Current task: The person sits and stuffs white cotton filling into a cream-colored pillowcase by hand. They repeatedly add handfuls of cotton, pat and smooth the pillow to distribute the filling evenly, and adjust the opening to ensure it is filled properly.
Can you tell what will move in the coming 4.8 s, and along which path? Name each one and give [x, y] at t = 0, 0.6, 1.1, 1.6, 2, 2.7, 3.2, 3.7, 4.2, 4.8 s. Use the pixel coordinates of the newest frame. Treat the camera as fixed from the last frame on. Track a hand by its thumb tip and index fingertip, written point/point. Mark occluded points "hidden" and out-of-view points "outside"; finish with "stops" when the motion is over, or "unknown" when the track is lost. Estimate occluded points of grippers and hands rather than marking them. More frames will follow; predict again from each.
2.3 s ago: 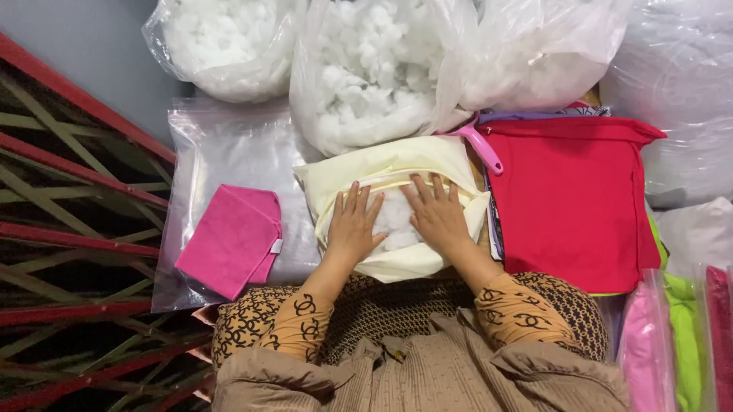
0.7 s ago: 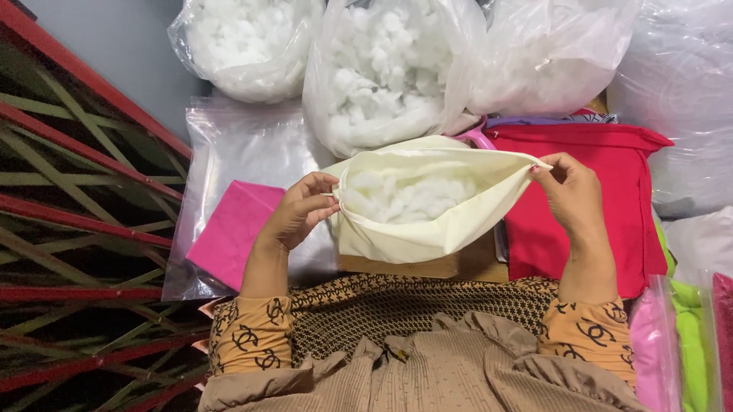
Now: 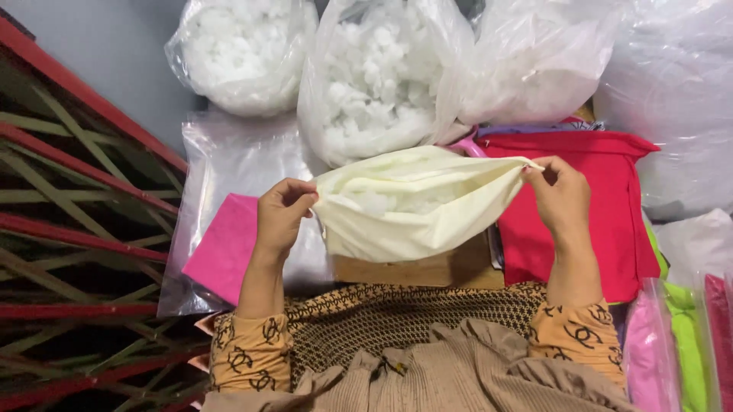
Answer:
left hand: [316, 196]/[314, 186] [365, 227]/[362, 217] [395, 238]/[403, 220] [366, 244]/[363, 243] [379, 274]/[383, 264] [381, 270]/[383, 255] [383, 269]/[383, 265] [380, 261]/[384, 256] [385, 272]/[381, 254] [384, 268]/[382, 253]
right hand: [529, 173]/[530, 168] [503, 177]/[505, 172] [508, 175]/[508, 167] [543, 198]/[540, 205] [409, 228]/[413, 205] [404, 193]/[407, 169] [344, 209]/[345, 195] [333, 186]/[342, 185] [367, 195]/[377, 181] [421, 170]/[422, 165]

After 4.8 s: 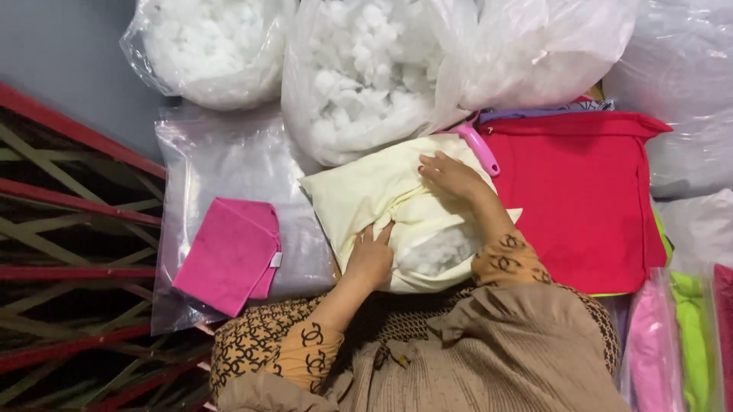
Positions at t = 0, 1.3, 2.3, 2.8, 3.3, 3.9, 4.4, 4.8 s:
cream-colored pillowcase: [403, 212] [406, 211] [412, 225] [394, 202] [395, 207] [389, 207] [398, 212] [414, 221]
left hand: [387, 269]/[384, 253] [349, 219]/[344, 216] [396, 301]/[402, 290] [357, 247]/[357, 234] [445, 250]/[426, 210] [380, 228]/[368, 210] [400, 250]/[378, 221] [368, 269]/[346, 262]
right hand: [422, 165]/[422, 158] [500, 239]/[492, 215] [495, 241]/[491, 234] [479, 215]/[477, 207] [489, 202]/[493, 203] [417, 208]/[421, 201] [494, 213]/[497, 206] [535, 198]/[537, 191]

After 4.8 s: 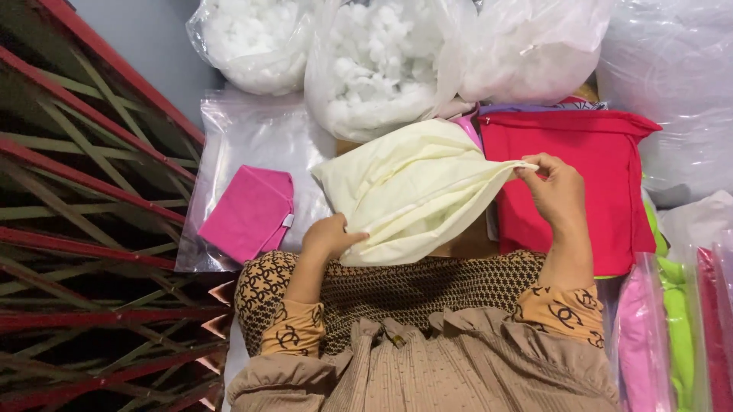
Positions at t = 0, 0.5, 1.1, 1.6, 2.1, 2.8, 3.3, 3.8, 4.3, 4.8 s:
cream-colored pillowcase: [410, 192] [406, 174] [415, 174] [411, 169] [398, 168] [407, 181] [402, 182] [401, 182] [401, 181] [398, 190]
left hand: [366, 234]/[348, 229] [303, 170]/[306, 163] [357, 178]/[354, 154] [337, 172]/[336, 160] [309, 171]/[324, 162] [376, 196]/[373, 183] [401, 225]/[405, 218] [413, 201]/[398, 195] [348, 188]/[354, 177] [413, 229]/[403, 178]
right hand: [519, 174]/[520, 168] [511, 155]/[514, 154] [517, 154]/[520, 154] [517, 143]/[523, 140] [515, 143]/[520, 140] [496, 164]/[500, 159] [452, 180]/[451, 162] [439, 160]/[441, 155] [391, 220]/[389, 211] [404, 219]/[404, 173]

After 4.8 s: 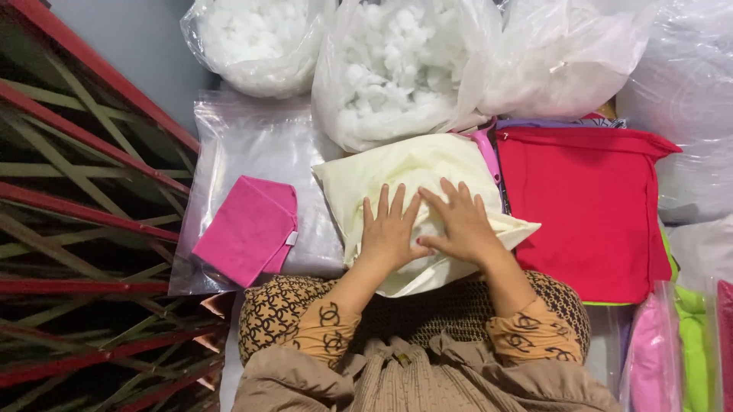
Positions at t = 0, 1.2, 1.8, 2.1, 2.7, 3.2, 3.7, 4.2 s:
handful of white cotton filling: hidden hidden hidden [387, 87] [427, 169] [427, 215] [429, 220] [417, 242]
left hand: [428, 253]/[418, 197] [413, 190]/[399, 174] [360, 117]/[364, 113] [374, 86]/[375, 81] [399, 172]/[401, 152] [415, 197]/[423, 191] [399, 225]/[417, 205] [385, 248]/[392, 247]
right hand: [418, 242]/[419, 192] [412, 186]/[416, 161] [389, 130]/[386, 119] [403, 88]/[402, 80] [456, 163]/[463, 151] [420, 218]/[419, 203] [453, 226]/[448, 212] [450, 244]/[434, 234]

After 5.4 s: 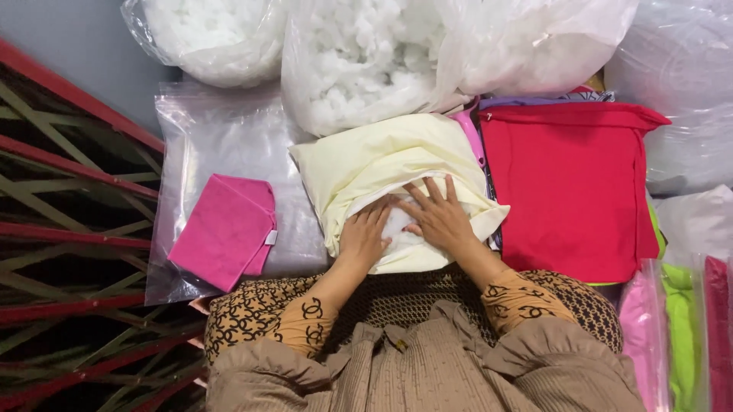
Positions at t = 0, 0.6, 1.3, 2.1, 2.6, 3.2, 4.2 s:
handful of white cotton filling: hidden hidden hidden [379, 85] [385, 63] [420, 187] [415, 228]
left hand: [396, 239]/[391, 204] [435, 243]/[440, 209] [434, 191]/[428, 184] [363, 109]/[370, 76] [367, 68]/[370, 50] [439, 210]/[421, 152] [411, 261]/[394, 246]
right hand: [403, 230]/[397, 202] [499, 221]/[498, 193] [501, 202]/[499, 183] [385, 107]/[379, 70] [406, 54]/[391, 46] [422, 174]/[418, 164] [442, 218]/[422, 209]

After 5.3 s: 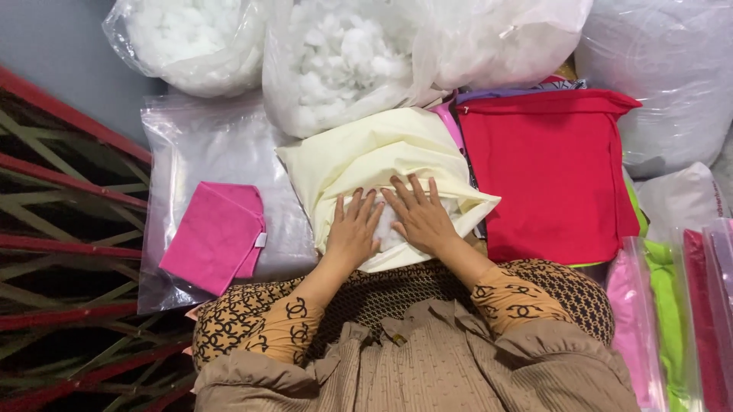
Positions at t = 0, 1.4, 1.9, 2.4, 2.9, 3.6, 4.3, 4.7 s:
cream-colored pillowcase: [384, 189] [380, 187] [378, 192] [375, 191] [374, 192] [390, 182] [400, 216] [400, 210]
left hand: [380, 242]/[382, 205] [418, 233]/[424, 208] [425, 196]/[437, 179] [436, 192]/[432, 187] [422, 198]/[417, 203] [324, 233]/[316, 241] [332, 200]/[309, 213] [350, 196]/[340, 189]
right hand: [391, 223]/[383, 191] [481, 173]/[486, 165] [462, 177]/[463, 170] [447, 189]/[448, 181] [459, 186]/[459, 180] [525, 156]/[529, 162] [387, 236]/[386, 203] [423, 181]/[433, 147]

